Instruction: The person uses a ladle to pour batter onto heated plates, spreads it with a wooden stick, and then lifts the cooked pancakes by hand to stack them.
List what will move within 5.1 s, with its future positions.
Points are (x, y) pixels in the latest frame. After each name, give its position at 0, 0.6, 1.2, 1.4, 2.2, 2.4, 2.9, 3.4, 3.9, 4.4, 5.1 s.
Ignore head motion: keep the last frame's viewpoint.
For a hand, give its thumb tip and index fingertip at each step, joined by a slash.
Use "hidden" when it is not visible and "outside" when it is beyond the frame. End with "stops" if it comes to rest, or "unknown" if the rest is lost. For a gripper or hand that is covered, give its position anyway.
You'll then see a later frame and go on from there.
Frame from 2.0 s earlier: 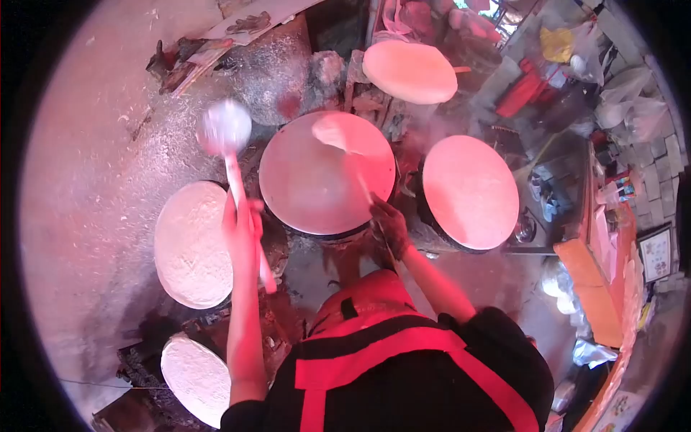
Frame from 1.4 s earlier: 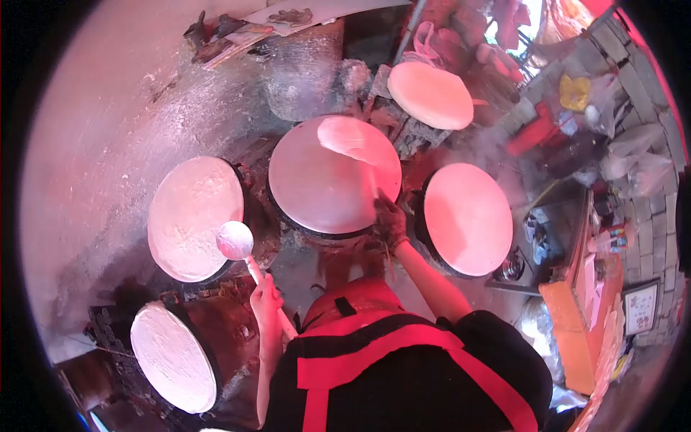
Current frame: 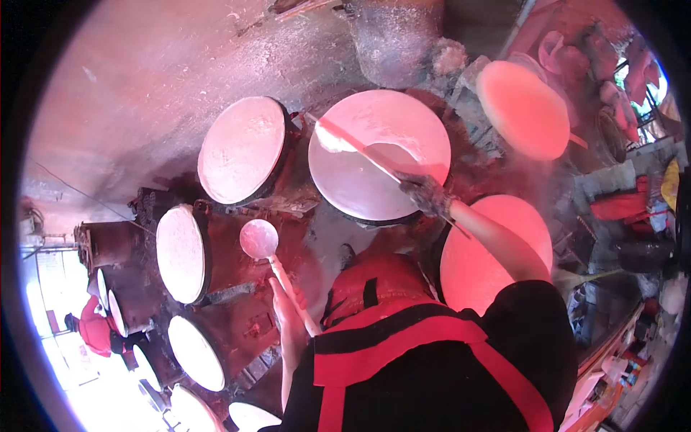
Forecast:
metal ladle with pale handle: (272, 260) (279, 260) (238, 255) (220, 276) (236, 278) (242, 279) (272, 274) (291, 272) (279, 258) (283, 256) (295, 213)
long flat wooden stick: (383, 170) (405, 206) (353, 217) (295, 158) (324, 223) (334, 233) (379, 242) (402, 201) (391, 212) (400, 207) (384, 235)
left hand: (273, 280)/(288, 276) (282, 275)/(293, 276) (240, 275)/(246, 275) (224, 297)/(229, 296) (240, 300)/(245, 298) (246, 301)/(251, 300) (278, 298)/(283, 296) (300, 296)/(303, 296) (284, 285)/(288, 283) (284, 282)/(286, 283) (294, 224)/(300, 228)
right hand: (403, 186)/(396, 179) (430, 235)/(424, 223) (351, 253)/(343, 243) (289, 172)/(290, 164) (320, 220)/(324, 213) (336, 254)/(333, 250) (388, 273)/(384, 268) (403, 217)/(407, 207) (386, 223)/(390, 214) (394, 220)/(402, 210) (387, 257)/(385, 247)

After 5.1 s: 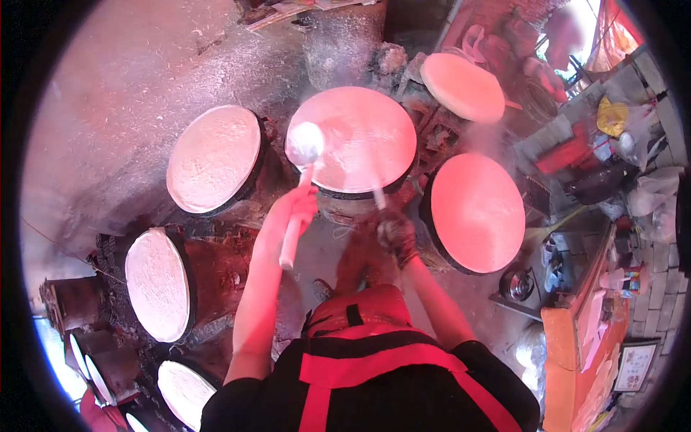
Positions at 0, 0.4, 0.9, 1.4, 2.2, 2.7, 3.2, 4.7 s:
metal ladle with pale handle: (307, 173) (289, 230) (220, 321) (213, 402) (189, 404) outside outside outside
long flat wooden stick: (380, 198) (395, 200) (240, 226) (132, 296) (97, 279) (81, 365) outside outside
large thin round pancake: (157, 284) (157, 284) (157, 284) (157, 284) (164, 281) (119, 316) (196, 402) (196, 402)
left hand: (307, 185)/(313, 188) (300, 248)/(298, 251) (231, 328)/(234, 325) (225, 402)/(223, 396) (200, 410)/(193, 401) outside outside outside
right hand: (388, 217)/(384, 208) (405, 222)/(396, 216) (263, 242)/(255, 231) (141, 286)/(143, 279) (105, 270)/(107, 264) (87, 369)/(83, 363) unknown

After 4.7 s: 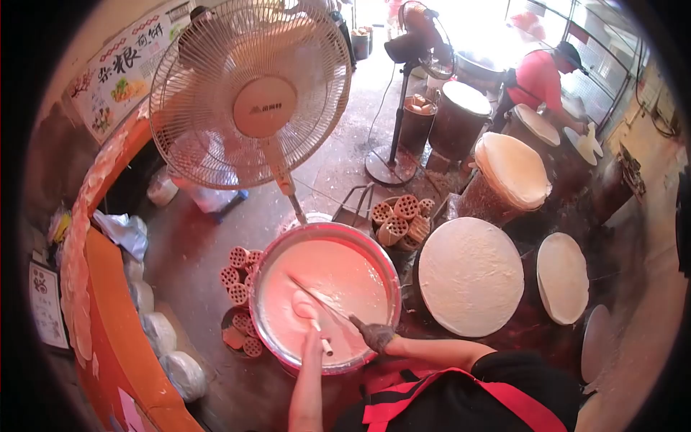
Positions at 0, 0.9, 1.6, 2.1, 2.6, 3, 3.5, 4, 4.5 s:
metal ladle with pale handle: (313, 322) (243, 367) (506, 382) (636, 351) (618, 356) (641, 322) (625, 327) (599, 333) (592, 347)
long flat wooden stick: (340, 312) (415, 314) (541, 364) (616, 381) (597, 387) (602, 378) (601, 359) (601, 356) (603, 362)
left hand: (316, 327)/(319, 326) (241, 378)/(258, 365) (484, 396)/(496, 407) (629, 360)/(628, 354) (608, 364)/(611, 359) (624, 337)/(626, 336) (616, 344)/(613, 344) (590, 353)/(589, 353) (586, 366)/(584, 369)
right hand: (366, 337)/(354, 315) (461, 332)/(456, 318) (534, 396)/(541, 382) (601, 408)/(610, 398) (586, 400)/(590, 395) (597, 387)/(597, 383) (597, 361)/(597, 359) (597, 357)/(598, 356) (598, 370)/(600, 366)

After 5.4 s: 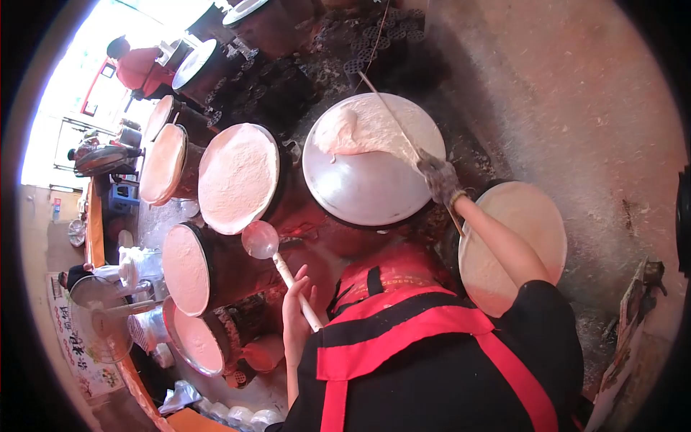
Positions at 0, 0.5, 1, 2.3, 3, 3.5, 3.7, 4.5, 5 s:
metal ladle with pale handle: (276, 257) (282, 269) (273, 240) (230, 279) (269, 263) (291, 262) (296, 261) (345, 221) (280, 263)
long flat wooden stick: (413, 148) (376, 155) (380, 212) (305, 224) (391, 237) (412, 226) (393, 223) (379, 237) (354, 257)
left hand: (305, 281)/(304, 270) (310, 294)/(308, 282) (286, 277)/(291, 264) (247, 313)/(250, 300) (286, 303)/(290, 290) (302, 296)/(309, 290) (292, 287)/(302, 286) (357, 231)/(354, 236) (280, 278)/(277, 280)
right hand: (413, 169)/(411, 161) (391, 170)/(387, 168) (401, 240)/(395, 235) (304, 235)/(303, 235) (396, 266)/(394, 259) (405, 230)/(407, 216) (388, 242)/(393, 226) (383, 261)/(381, 251) (363, 284)/(367, 271)

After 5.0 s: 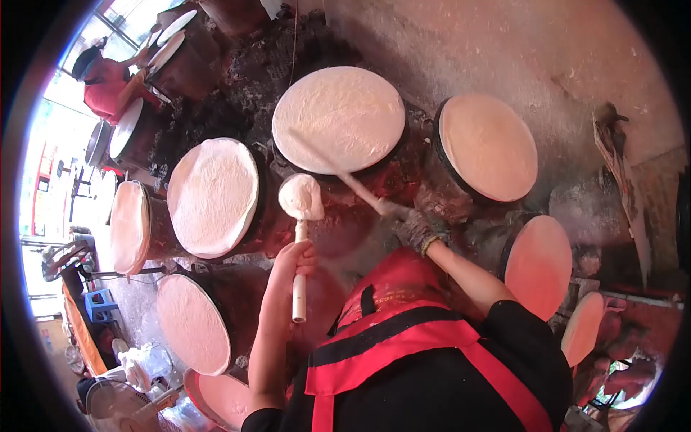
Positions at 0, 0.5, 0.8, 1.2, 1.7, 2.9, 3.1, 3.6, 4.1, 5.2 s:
metal ladle with pale handle: (302, 224) (260, 244) (237, 247) (232, 262) (177, 308) (171, 353) (155, 351) (142, 348) (114, 256) (171, 235)
long flat wooden stick: (367, 195) (340, 127) (305, 63) (313, 62) (235, 87) (93, 161) (77, 176) (135, 190) (164, 193) (243, 180)
large thin round pancake: (213, 198) (213, 198) (213, 198) (213, 198) (213, 198) (107, 218) (97, 228) (129, 227) stops
left hand: (308, 241)/(306, 245) (262, 267)/(271, 263) (245, 273)/(250, 262) (243, 286)/(246, 271) (203, 339)/(201, 319) (181, 366)/(180, 358) (164, 363)/(164, 357) (149, 358)/(151, 353) (125, 276)/(125, 279) (181, 252)/(175, 248)
right hand: (388, 216)/(385, 204) (357, 156)/(359, 140) (322, 67)/(325, 67) (323, 69)/(327, 67) (247, 86)/(252, 85) (55, 211)/(55, 215) (80, 184)/(82, 186) (134, 207)/(143, 201) (183, 188)/(166, 182) (252, 199)/(250, 191)

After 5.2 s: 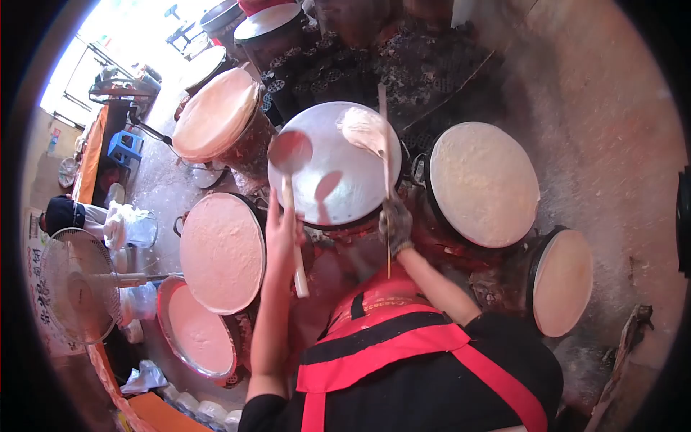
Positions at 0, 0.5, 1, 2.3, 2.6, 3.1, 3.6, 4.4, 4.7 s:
metal ladle with pale handle: (287, 180) (253, 259) (260, 258) (306, 291) (300, 292) (257, 277) (226, 338) (255, 315) (278, 294)
long flat wooden stick: (387, 178) (335, 162) (334, 165) (366, 143) (369, 188) (412, 262) (282, 214) (363, 233) (354, 236)
left hand: (291, 208)/(279, 194) (264, 279)/(274, 288) (275, 278)/(286, 280) (313, 305)/(325, 298) (308, 306)/(317, 302) (259, 295)/(269, 294) (232, 354)/(242, 351) (260, 330)/(269, 329) (283, 311)/(295, 309)
right hand: (384, 202)/(385, 192) (337, 174)/(340, 166) (333, 179)/(340, 170) (377, 154)/(368, 151) (403, 189)/(391, 182) (424, 274)/(414, 265) (281, 225)/(278, 227) (370, 244)/(364, 245) (370, 251)/(367, 252)

